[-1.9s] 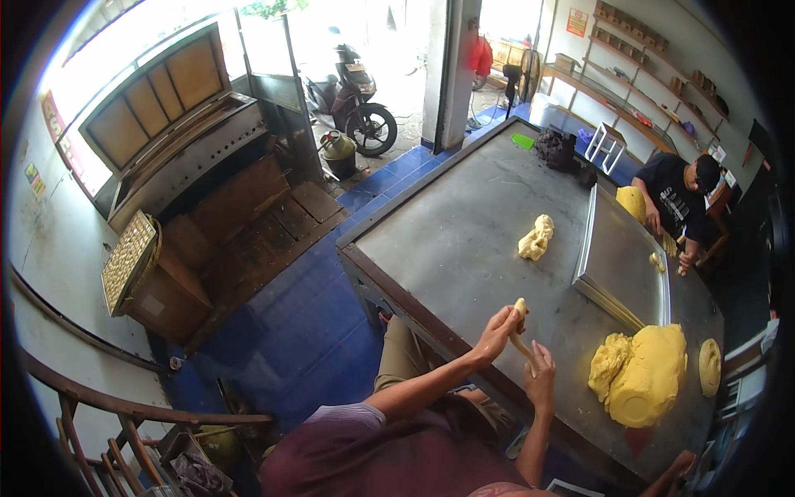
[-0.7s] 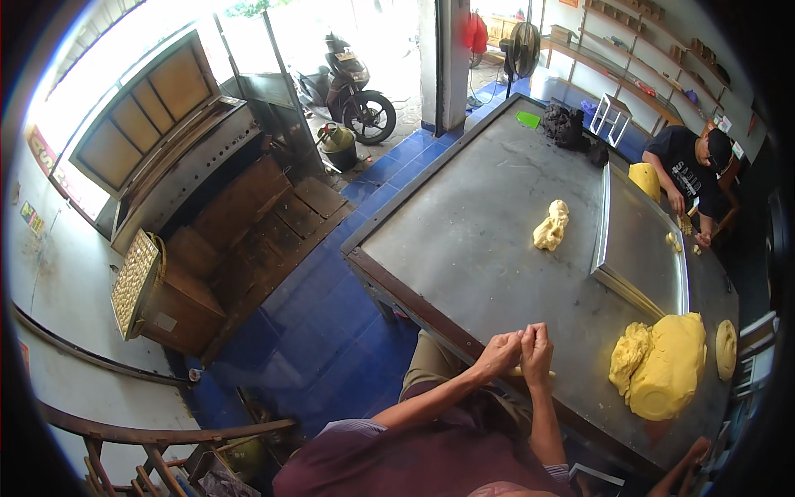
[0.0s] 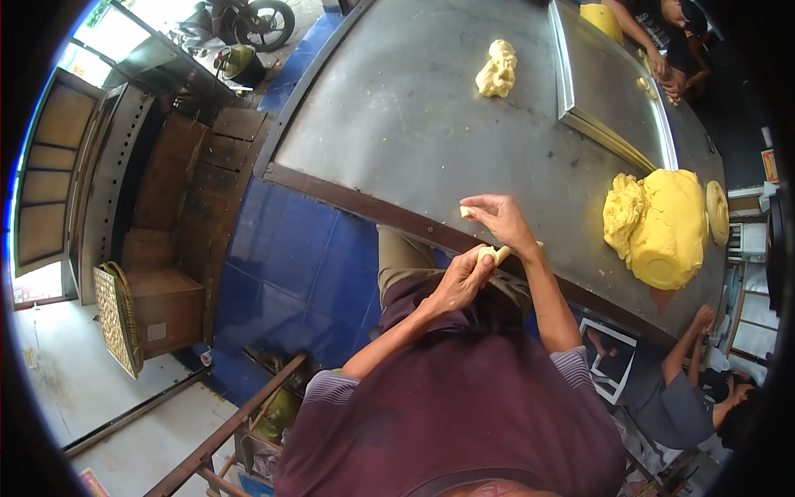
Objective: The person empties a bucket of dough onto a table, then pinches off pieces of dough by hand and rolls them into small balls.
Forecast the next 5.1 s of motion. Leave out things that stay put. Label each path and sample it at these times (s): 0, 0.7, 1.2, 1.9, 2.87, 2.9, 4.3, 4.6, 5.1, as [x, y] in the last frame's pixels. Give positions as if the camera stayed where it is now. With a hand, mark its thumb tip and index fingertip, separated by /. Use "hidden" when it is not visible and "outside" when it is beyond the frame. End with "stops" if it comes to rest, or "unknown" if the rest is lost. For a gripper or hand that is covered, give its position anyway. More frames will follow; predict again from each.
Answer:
pale dough rope: [494, 255] [472, 240] [475, 245] [481, 236] [485, 235] [486, 238] [485, 230] [496, 237] [494, 222]
small dough piece: [466, 211] [451, 221] stops
left hand: [488, 253]/[491, 271] [463, 220]/[474, 239] [465, 243]/[477, 250] [479, 216]/[487, 235] [480, 208]/[486, 225] [480, 208]/[486, 227] [473, 208]/[487, 205] [491, 200]/[496, 200] [495, 207]/[498, 225]
right hand: [470, 211]/[465, 202] [469, 224]/[475, 220] [458, 193]/[469, 197] [480, 216]/[487, 215] [488, 203]/[487, 204] [488, 200]/[489, 204] [473, 167]/[473, 161] [492, 202]/[492, 192] [468, 161]/[479, 160]

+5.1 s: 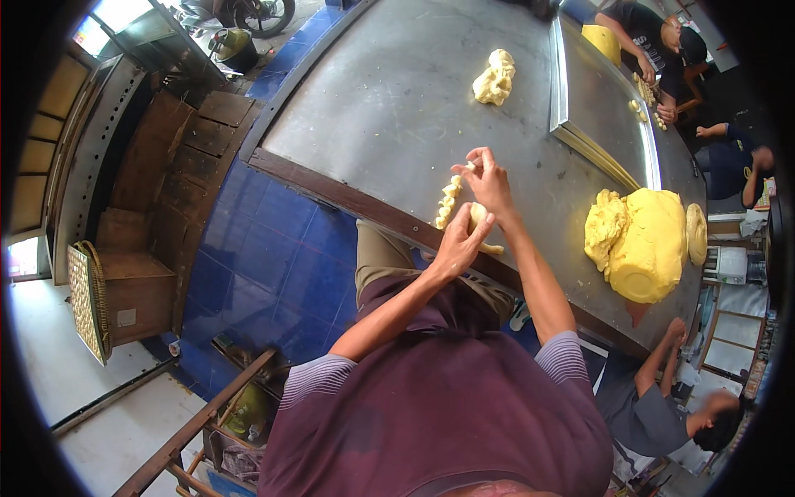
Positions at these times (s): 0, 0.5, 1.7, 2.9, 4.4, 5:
pale dough rope: [481, 226] [480, 239] [482, 192] [475, 189] [484, 227] [413, 224]
left hand: [483, 212]/[484, 230] [479, 193]/[488, 198] [483, 187]/[486, 208] [480, 186]/[485, 201] [482, 216]/[484, 236] [406, 216]/[426, 226]
right hand: [458, 164]/[469, 164] [485, 197]/[482, 190] [480, 169]/[491, 172] [470, 136]/[478, 135] [485, 209]/[488, 211] [451, 223]/[454, 215]

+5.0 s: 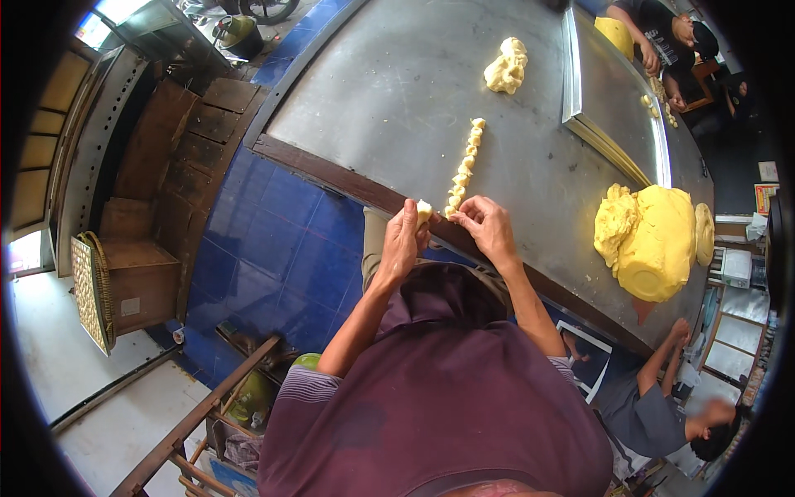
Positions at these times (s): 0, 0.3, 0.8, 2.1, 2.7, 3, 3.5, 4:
pale dough rope: [422, 212] [462, 224] [448, 226] [478, 213] hidden hidden hidden hidden
left hand: [416, 204]/[435, 215] [465, 219]/[475, 222] [442, 221]/[458, 226] [469, 206]/[473, 221] [453, 196]/[456, 183] [466, 205]/[472, 203] [414, 413]/outside [379, 353]/outside
right hand: [461, 212]/[464, 205] [469, 227]/[470, 211] [463, 201]/[474, 195] [475, 211]/[480, 204] [477, 198]/[478, 180] [487, 182]/[485, 171] [498, 111]/[505, 91] [494, 90]/[503, 79]

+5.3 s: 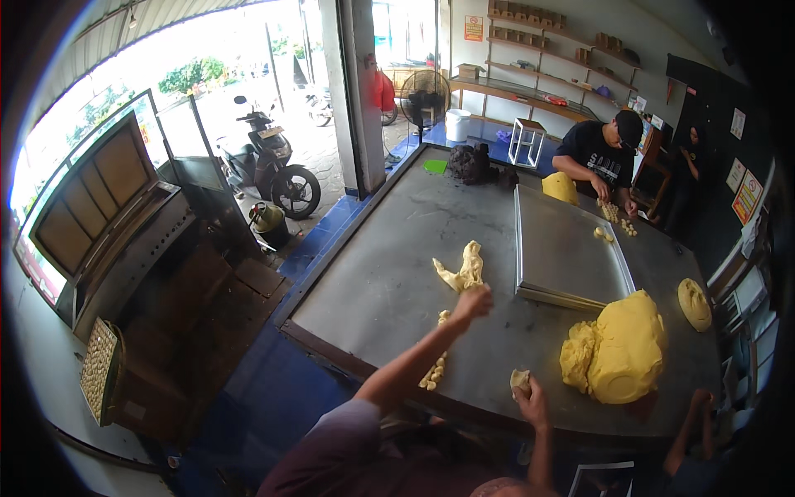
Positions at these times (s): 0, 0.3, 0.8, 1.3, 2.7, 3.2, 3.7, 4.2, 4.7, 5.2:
pale dough rope: [519, 381] [506, 377] [499, 396] [509, 357] [509, 351] [503, 374] [484, 378] [470, 392] [460, 395] [454, 383]
left hand: [487, 286]/[490, 293] [500, 372]/[499, 366] [500, 406]/[512, 379] [512, 376]/[527, 355] [499, 347]/[505, 324] [486, 381]/[480, 377] [482, 372]/[486, 376] [470, 373]/[479, 386] [464, 380]/[462, 398] [445, 365]/[464, 366]
right hand: [515, 384]/[524, 377] [505, 382]/[505, 370] [505, 390]/[515, 375] [513, 355]/[522, 335] [522, 343]/[532, 325] [518, 357]/[531, 339] [502, 384]/[507, 368] [476, 381]/[474, 370] [467, 360]/[475, 366] [453, 340]/[454, 334]

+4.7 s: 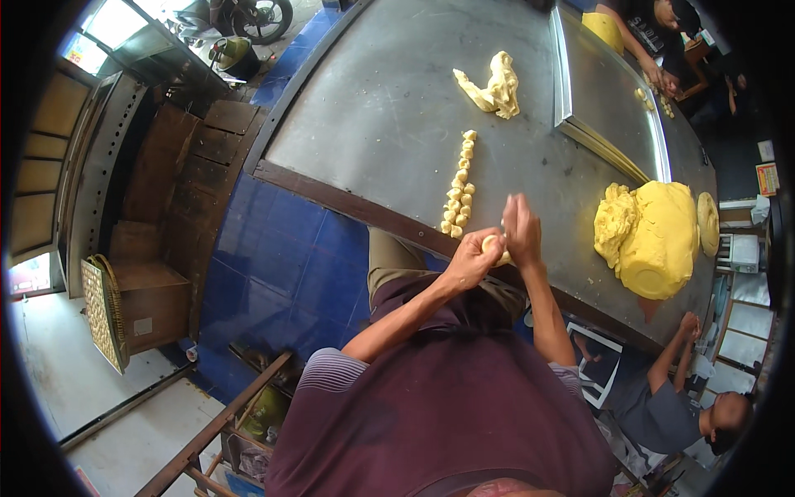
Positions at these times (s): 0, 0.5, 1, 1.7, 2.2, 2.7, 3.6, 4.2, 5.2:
pale dough rope: [494, 250] [489, 233] [499, 241] [495, 230] [497, 209] [508, 199] [498, 199] [501, 196] [492, 210]
left hand: [502, 232]/[496, 254] [479, 208]/[501, 211] [497, 201]/[499, 222] [493, 188]/[503, 196] [503, 200]/[506, 213] [508, 183]/[515, 200] [495, 177]/[507, 189] [505, 195]/[511, 201] [498, 208]/[503, 218]
right hand: [502, 202]/[509, 210] [483, 172]/[483, 163] [495, 185]/[503, 190] [502, 193]/[500, 188] [476, 153]/[486, 154] [515, 182]/[514, 185] [507, 177]/[505, 169] [487, 137]/[490, 136] [491, 130]/[494, 125]

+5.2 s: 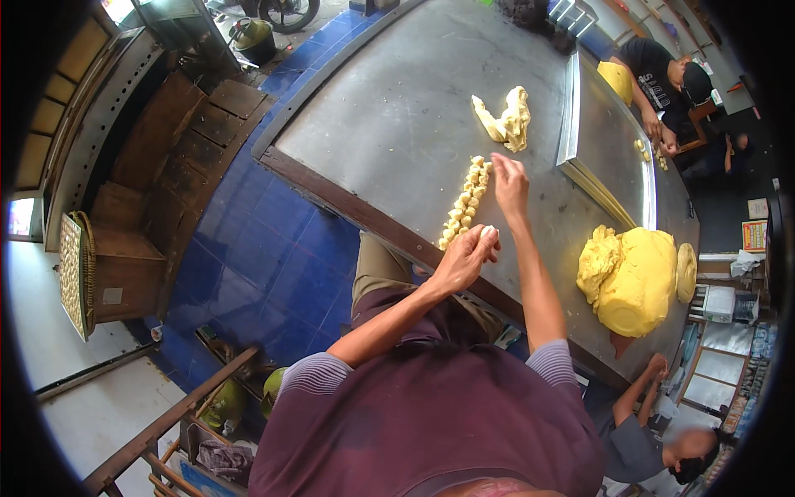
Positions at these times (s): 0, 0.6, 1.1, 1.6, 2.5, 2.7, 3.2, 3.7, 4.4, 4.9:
pale dough rope: [488, 234] [481, 277] [422, 240] [475, 266] [470, 259] [475, 267] [445, 247] [482, 251] [478, 242] [468, 248]
left hand: [495, 233]/[497, 242] [485, 269]/[481, 287] [431, 243]/[440, 241] [473, 255]/[478, 273] [470, 257]/[472, 258] [477, 257]/[474, 276] [451, 239]/[459, 263] [476, 246]/[482, 259] [478, 233]/[485, 241] [469, 240]/[474, 257]
right hand: [496, 158]/[499, 155] [487, 264]/[491, 271] [462, 257]/[470, 246] [470, 270]/[478, 260] [471, 265]/[477, 252] [478, 262]/[487, 262] [469, 234]/[476, 227] [483, 248]/[486, 246] [482, 243]/[485, 231] [478, 211]/[488, 217]

